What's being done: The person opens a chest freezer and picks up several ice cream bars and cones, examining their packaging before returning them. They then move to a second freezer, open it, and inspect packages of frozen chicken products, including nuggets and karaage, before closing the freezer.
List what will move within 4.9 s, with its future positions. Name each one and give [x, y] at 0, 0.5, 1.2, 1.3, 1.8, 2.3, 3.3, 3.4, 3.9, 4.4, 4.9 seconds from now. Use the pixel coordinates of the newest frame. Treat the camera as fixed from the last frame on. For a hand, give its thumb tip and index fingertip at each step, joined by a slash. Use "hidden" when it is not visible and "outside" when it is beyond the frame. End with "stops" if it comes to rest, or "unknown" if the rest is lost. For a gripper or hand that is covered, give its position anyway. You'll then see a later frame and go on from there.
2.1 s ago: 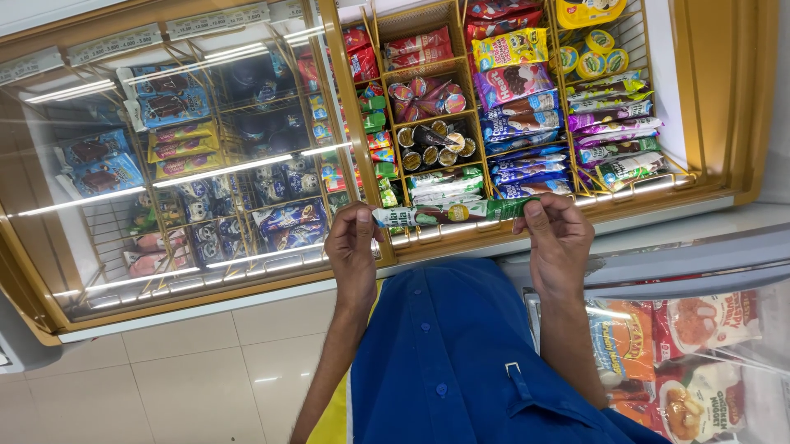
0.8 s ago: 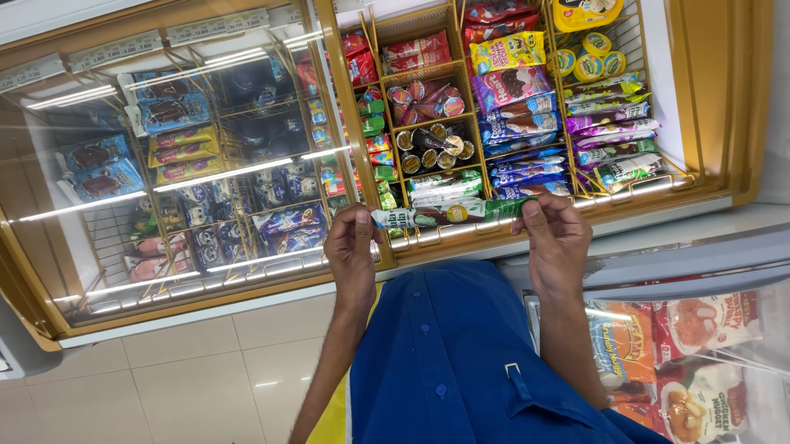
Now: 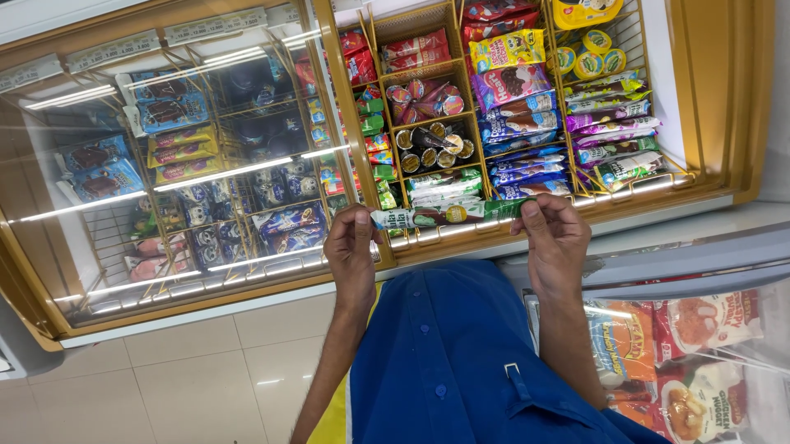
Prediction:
green and white Hula Hula ice cream bar: [449, 215] [450, 216] [450, 215] [450, 215] [450, 214] [450, 215] [482, 212] [488, 195] [449, 188] [446, 182] [446, 182]
left hand: [362, 214]/[374, 214] [362, 213]/[374, 215] [362, 215]/[374, 215] [362, 214]/[375, 214] [363, 213]/[374, 213] [362, 212]/[374, 214] [405, 210]/[399, 195] [415, 218]/[388, 188] [419, 260]/[402, 215] stops
right hand: [533, 205]/[531, 204] [532, 205]/[531, 204] [533, 206]/[531, 204] [533, 205]/[531, 204] [532, 204]/[532, 202] [532, 205]/[531, 204] [517, 208]/[525, 196] [517, 193]/[526, 186] [466, 196]/[475, 187] [455, 206]/[449, 201] [458, 207]/[450, 205]

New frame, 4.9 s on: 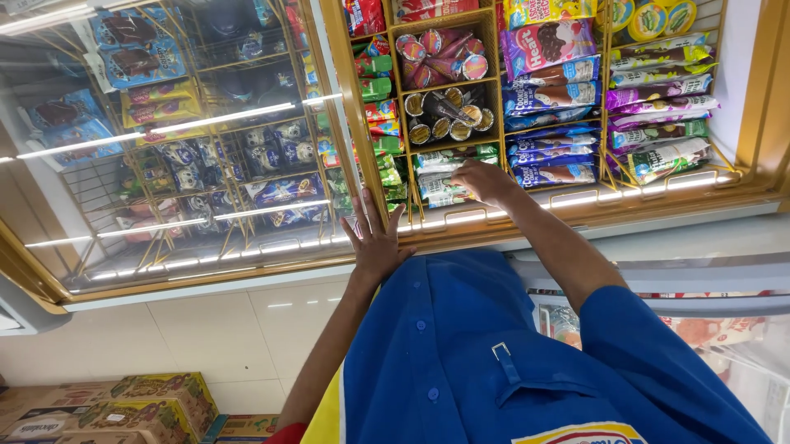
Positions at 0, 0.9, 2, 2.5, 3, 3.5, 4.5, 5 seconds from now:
green and white Hula Hula ice cream bar: [447, 186] [462, 181] [476, 286] [487, 260] [476, 240] [463, 247] stops
left hand: [418, 249]/[402, 203] [427, 245]/[404, 210] [408, 288]/[410, 243] [397, 245]/[401, 232] [375, 227]/[379, 219] [366, 241]/[369, 228] [368, 244]/[370, 230] [368, 249]/[370, 234]
right hand: [465, 186]/[457, 183] [479, 196]/[483, 183] [534, 308]/[544, 283] [582, 273]/[573, 268] [566, 243]/[560, 243] [562, 251]/[554, 245] stops

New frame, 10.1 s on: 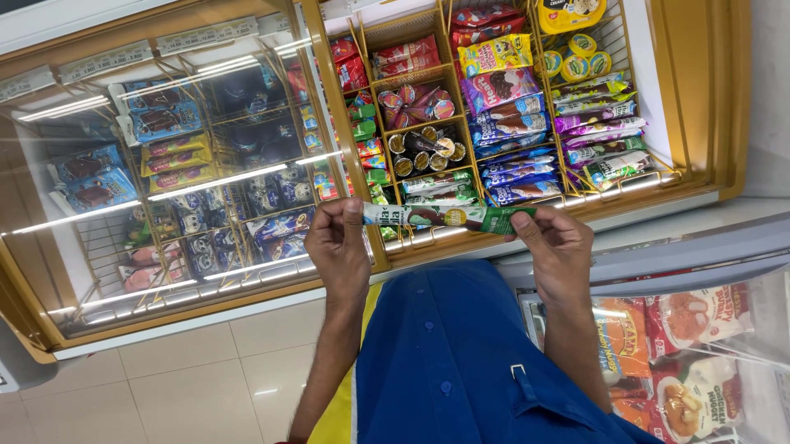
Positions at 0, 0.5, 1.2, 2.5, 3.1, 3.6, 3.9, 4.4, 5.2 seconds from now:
green and white Hula Hula ice cream bar: [443, 217] [449, 219] [446, 219] [448, 219] [449, 219] [449, 219] [450, 217] [450, 217] [436, 202]
left hand: [354, 200]/[360, 198] [362, 198]/[366, 195] [359, 195]/[359, 191] [357, 197]/[359, 193] [357, 198]/[361, 195] [359, 199]/[361, 195] [360, 198]/[362, 194] [360, 197]/[362, 193] [387, 203]/[364, 189]
right hand: [521, 215]/[519, 212] [526, 216]/[524, 214] [524, 218]/[524, 218] [525, 218]/[528, 219] [525, 217]/[527, 217] [526, 216]/[528, 216] [528, 216]/[530, 216] [529, 217]/[529, 215] [515, 191]/[504, 192]

